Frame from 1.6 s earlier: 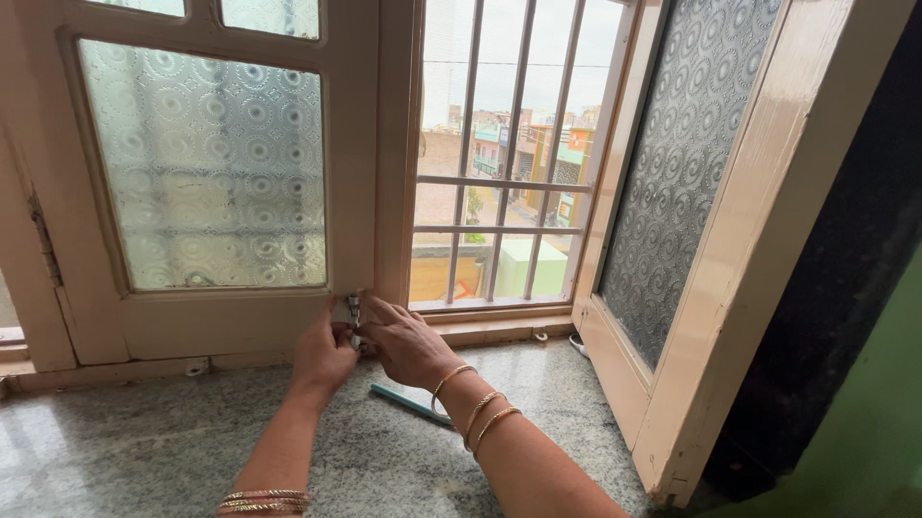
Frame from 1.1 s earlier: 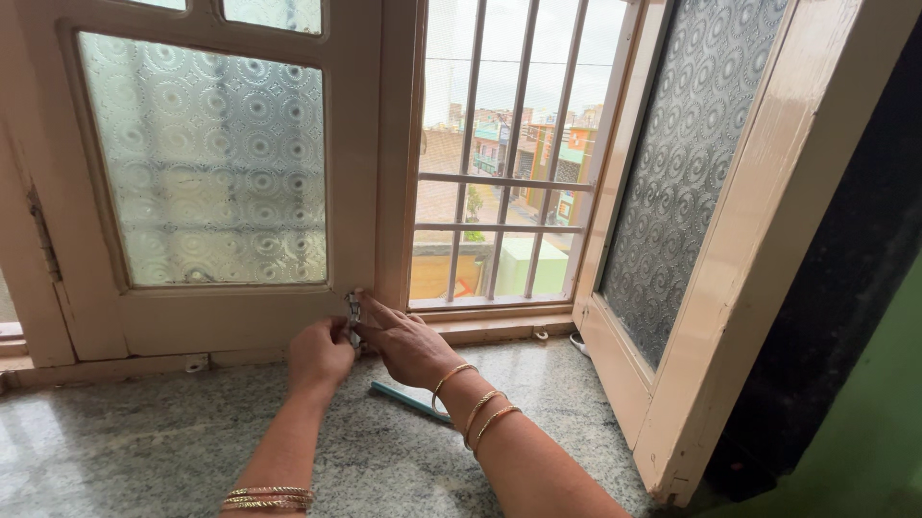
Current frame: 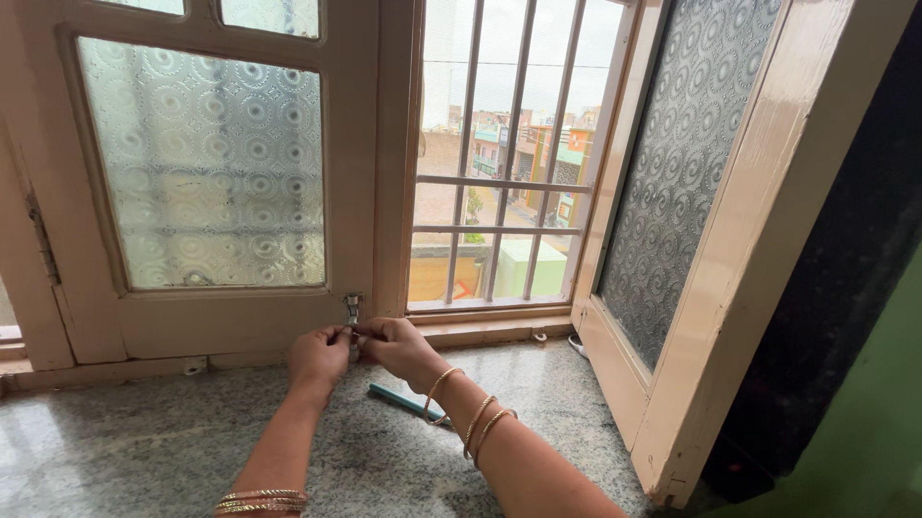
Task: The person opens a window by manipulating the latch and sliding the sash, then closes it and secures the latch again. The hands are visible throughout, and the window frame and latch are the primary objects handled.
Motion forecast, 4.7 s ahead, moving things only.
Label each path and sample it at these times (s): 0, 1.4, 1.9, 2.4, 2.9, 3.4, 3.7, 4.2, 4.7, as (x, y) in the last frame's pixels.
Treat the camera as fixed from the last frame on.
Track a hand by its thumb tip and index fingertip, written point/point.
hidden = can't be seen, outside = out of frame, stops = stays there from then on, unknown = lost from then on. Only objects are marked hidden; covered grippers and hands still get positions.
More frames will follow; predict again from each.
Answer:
left hand: (348, 330)/(352, 333) (347, 328)/(351, 330) (356, 330)/(360, 326) (346, 321)/(353, 320) (354, 329)/(356, 320) (351, 346)/(349, 317) (356, 347)/(351, 313) (358, 348)/(345, 301) (352, 349)/(341, 311)
right hand: (357, 339)/(346, 333) (352, 348)/(340, 338) (361, 345)/(348, 333) (353, 347)/(340, 334) (366, 352)/(354, 327) (360, 355)/(350, 300) (363, 352)/(348, 304) (366, 352)/(353, 298) (368, 345)/(352, 307)

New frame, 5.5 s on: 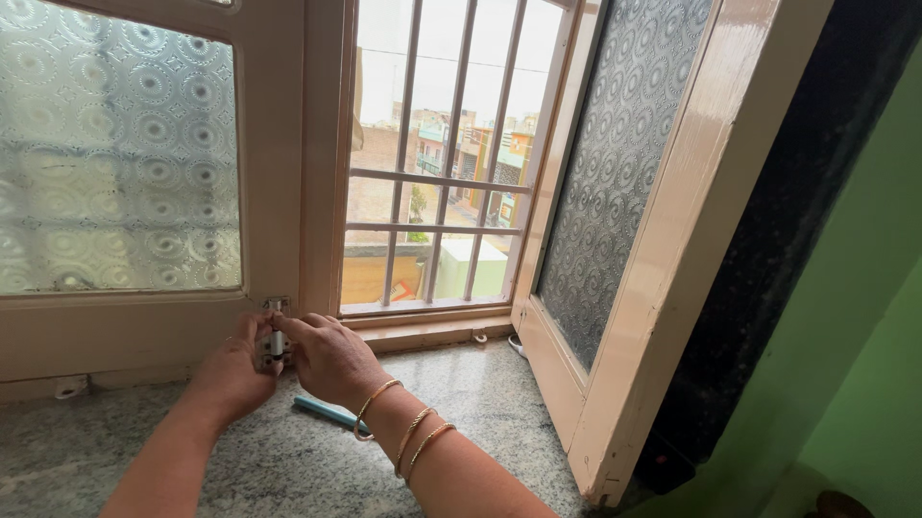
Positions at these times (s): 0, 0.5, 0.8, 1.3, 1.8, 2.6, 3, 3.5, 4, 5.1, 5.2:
left hand: (277, 366)/(264, 318) (273, 375)/(265, 319) (276, 370)/(266, 317) (271, 340)/(271, 306) (264, 339)/(279, 308) (272, 339)/(278, 308) (258, 337)/(273, 304) (264, 334)/(271, 302) (272, 333)/(270, 300) stops
right hand: (300, 346)/(273, 315) (302, 345)/(274, 316) (303, 343)/(274, 316) (299, 348)/(276, 316) (298, 353)/(278, 324) (292, 353)/(280, 335) (296, 350)/(275, 317) stops

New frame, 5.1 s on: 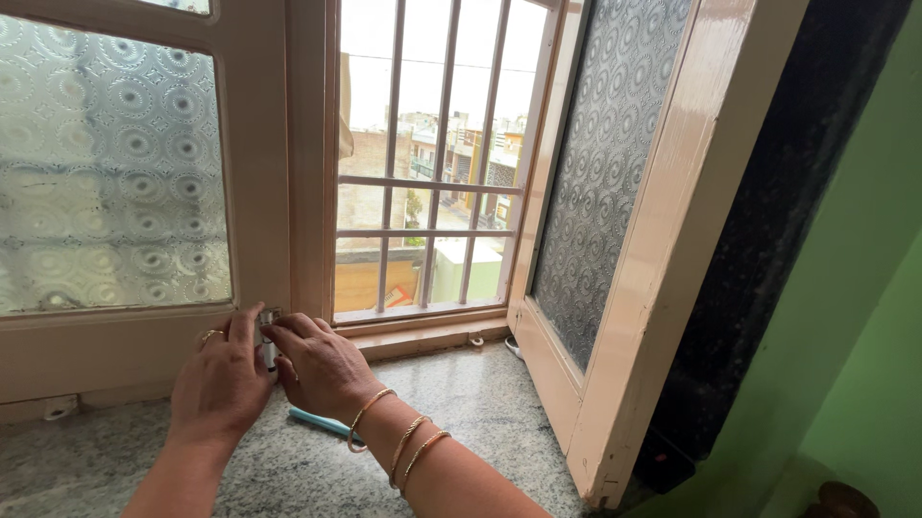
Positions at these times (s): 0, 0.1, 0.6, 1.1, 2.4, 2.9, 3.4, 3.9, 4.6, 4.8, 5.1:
left hand: (259, 347)/(255, 305) (262, 349)/(256, 306) (263, 351)/(257, 307) (267, 359)/(266, 320) (262, 345)/(264, 315) (270, 360)/(264, 315) (270, 360)/(266, 317) (269, 362)/(267, 317) (248, 364)/(266, 330) stops
right hand: (283, 365)/(265, 328) (282, 365)/(266, 328) (283, 367)/(265, 329) (283, 372)/(268, 339) (280, 368)/(266, 330) (281, 373)/(266, 332) (283, 374)/(268, 337) (283, 372)/(270, 342) stops

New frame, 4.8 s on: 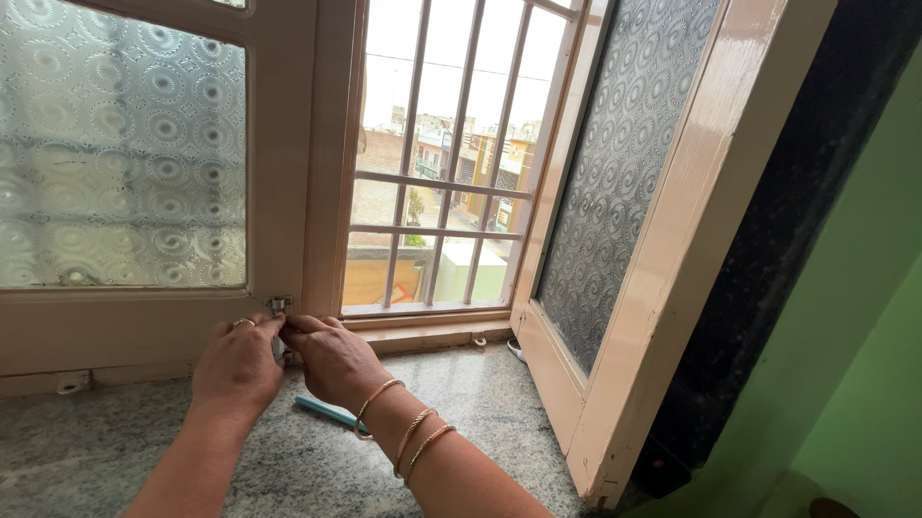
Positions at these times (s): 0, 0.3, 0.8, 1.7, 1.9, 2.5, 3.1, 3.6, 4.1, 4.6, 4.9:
small blue and yellow tool: hidden hidden (339, 383) (342, 382) (325, 374) hidden hidden hidden (260, 415) stops
right hand: (310, 357)/(283, 340) (310, 359)/(280, 334) (330, 338)/(296, 324) (359, 381)/(365, 374) (340, 381)/(349, 376) (266, 398)/(273, 395) (266, 402)/(273, 395) (263, 404)/(272, 395) (259, 410)/(269, 395) (289, 367)/(287, 363) (293, 360)/(287, 343)

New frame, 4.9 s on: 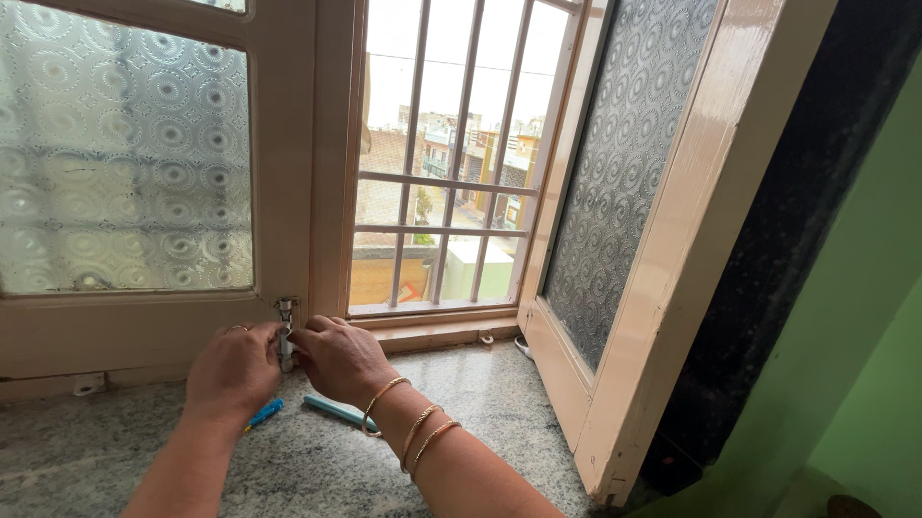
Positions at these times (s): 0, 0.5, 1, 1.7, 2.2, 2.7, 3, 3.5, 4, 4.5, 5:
left hand: (273, 343)/(280, 325) (278, 343)/(280, 323) (276, 348)/(284, 324) (273, 353)/(285, 330) (279, 355)/(283, 338) (276, 347)/(285, 330) (270, 346)/(276, 322) (282, 344)/(282, 320) (288, 343)/(282, 302) stops
right hand: (299, 359)/(293, 342) (300, 358)/(294, 340) (303, 356)/(293, 325) (304, 359)/(289, 332) (304, 362)/(290, 330) (319, 353)/(302, 325) (314, 353)/(296, 318) (305, 364)/(288, 323) (303, 361)/(288, 329) (305, 359)/(292, 325) (319, 352)/(313, 328)

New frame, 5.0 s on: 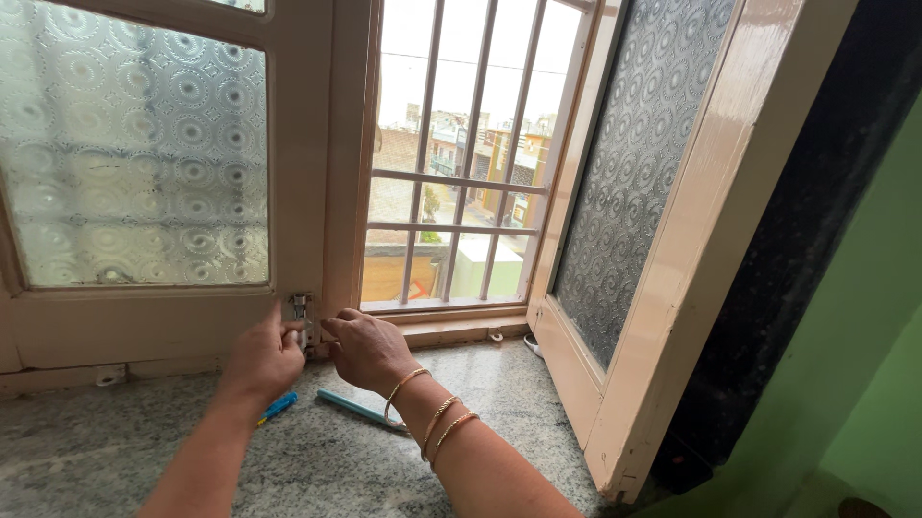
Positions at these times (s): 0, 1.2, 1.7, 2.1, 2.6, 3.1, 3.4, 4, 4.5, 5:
left hand: (289, 333)/(289, 299) (305, 342)/(301, 311) (296, 337)/(300, 320) (281, 326)/(297, 315) (290, 326)/(295, 317) (295, 329)/(289, 313) (296, 332)/(286, 305) (294, 334)/(288, 331) stops
right hand: (330, 347)/(324, 324) (317, 357)/(305, 343) (319, 354)/(302, 328) (336, 354)/(304, 318) (330, 354)/(300, 315) (313, 357)/(304, 297) (315, 364)/(311, 287) (313, 353)/(308, 336) (310, 356)/(304, 336) (307, 358)/(305, 343)

